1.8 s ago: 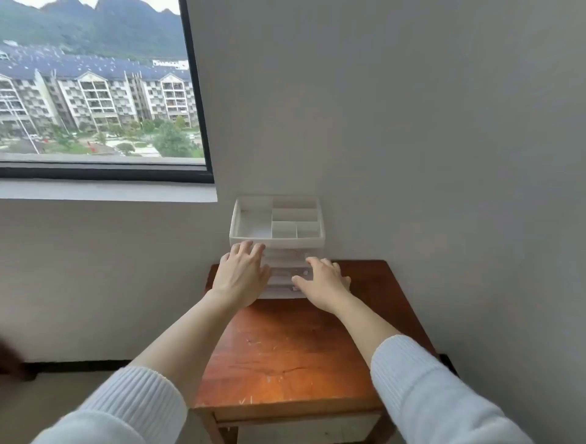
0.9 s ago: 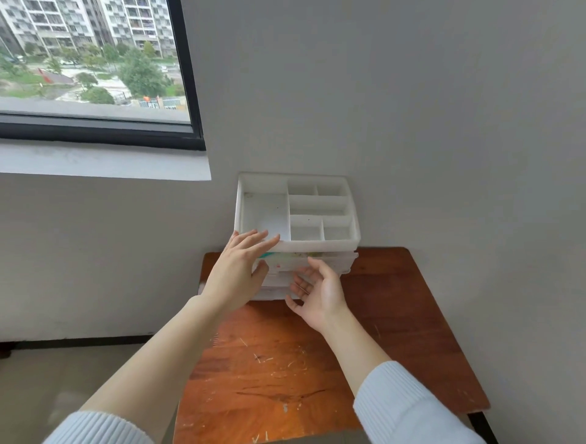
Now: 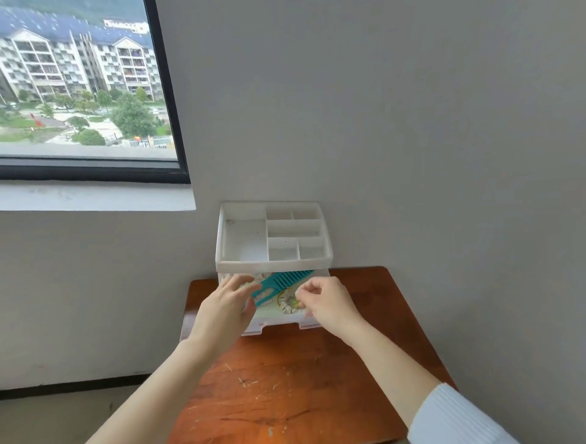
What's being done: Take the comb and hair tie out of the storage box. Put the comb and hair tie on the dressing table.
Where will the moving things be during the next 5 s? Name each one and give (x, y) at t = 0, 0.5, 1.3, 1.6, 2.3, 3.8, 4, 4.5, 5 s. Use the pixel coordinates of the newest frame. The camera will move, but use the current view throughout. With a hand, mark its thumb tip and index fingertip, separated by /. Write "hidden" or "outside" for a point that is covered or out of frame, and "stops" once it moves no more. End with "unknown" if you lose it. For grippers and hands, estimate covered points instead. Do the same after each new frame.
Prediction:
teal combs: (277, 284) (270, 288) (276, 284) (270, 283) outside hidden hidden hidden hidden
beige and yellow hair ties: (290, 301) (283, 304) (301, 288) (304, 283) outside hidden hidden hidden hidden
left hand: (253, 299)/(260, 281) (247, 299)/(250, 293) (254, 294)/(252, 287) (264, 290)/(258, 290) outside unknown
right hand: (299, 291)/(295, 298) (289, 301)/(290, 289) (306, 283)/(309, 283) (305, 278)/(309, 275) outside unknown

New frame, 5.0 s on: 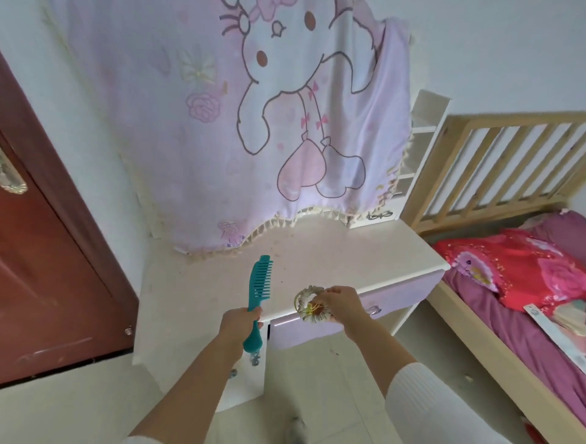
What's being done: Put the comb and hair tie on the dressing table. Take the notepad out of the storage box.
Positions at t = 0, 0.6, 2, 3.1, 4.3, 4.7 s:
teal combs: (257, 298) (273, 269) (258, 264) hidden hidden hidden
beige and yellow hair ties: (312, 305) (304, 262) (301, 268) hidden hidden hidden
left hand: (261, 310)/(259, 311) (274, 279)/(271, 280) (264, 270)/(258, 266) unknown
right hand: (313, 304)/(319, 302) (304, 262)/(306, 260) (314, 269)/(321, 267) unknown

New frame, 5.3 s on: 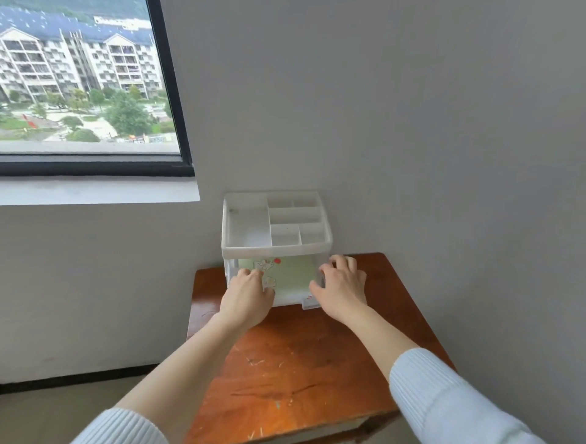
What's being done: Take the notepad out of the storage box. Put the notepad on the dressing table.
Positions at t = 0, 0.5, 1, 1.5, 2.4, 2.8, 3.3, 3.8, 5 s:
translucent white plastic drawer: (282, 284) (282, 284) (282, 284) (282, 284) (282, 284) (278, 272) (278, 264) (299, 288) hidden
light green cartoon notepad: (284, 276) (286, 275) (282, 275) (280, 270) (291, 308) (284, 298) (282, 287) (280, 382) hidden
left hand: (266, 283)/(259, 276) (277, 271)/(277, 273) (248, 267)/(258, 272) (248, 267)/(240, 260) (254, 311)/(259, 304) (249, 305)/(252, 297) (246, 292)/(251, 283) (241, 417)/(242, 402) unknown
right hand: (313, 278)/(320, 274) (305, 280)/(316, 281) (305, 276)/(317, 276) (314, 264)/(324, 278) (329, 314)/(325, 308) (323, 305)/(315, 287) (318, 290)/(310, 272) (319, 350)/(310, 346) unknown

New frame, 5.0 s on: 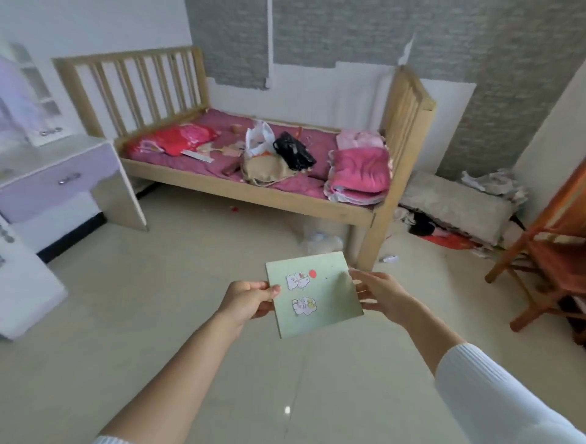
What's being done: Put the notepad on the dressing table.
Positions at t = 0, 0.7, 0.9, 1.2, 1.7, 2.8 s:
light green cartoon notepad: (314, 293) (120, 171) (92, 167) (58, 160) (17, 149) (26, 152)
left hand: (280, 292)/(281, 291) (102, 180)/(103, 182) (73, 177)/(72, 180) (38, 170)/(39, 168) (7, 159)/(6, 155) (20, 161)/(23, 155)
right hand: (348, 275)/(344, 280) (139, 178)/(139, 176) (111, 168)/(111, 167) (74, 154)/(70, 153) (41, 153)/(42, 154) (51, 154)/(47, 155)

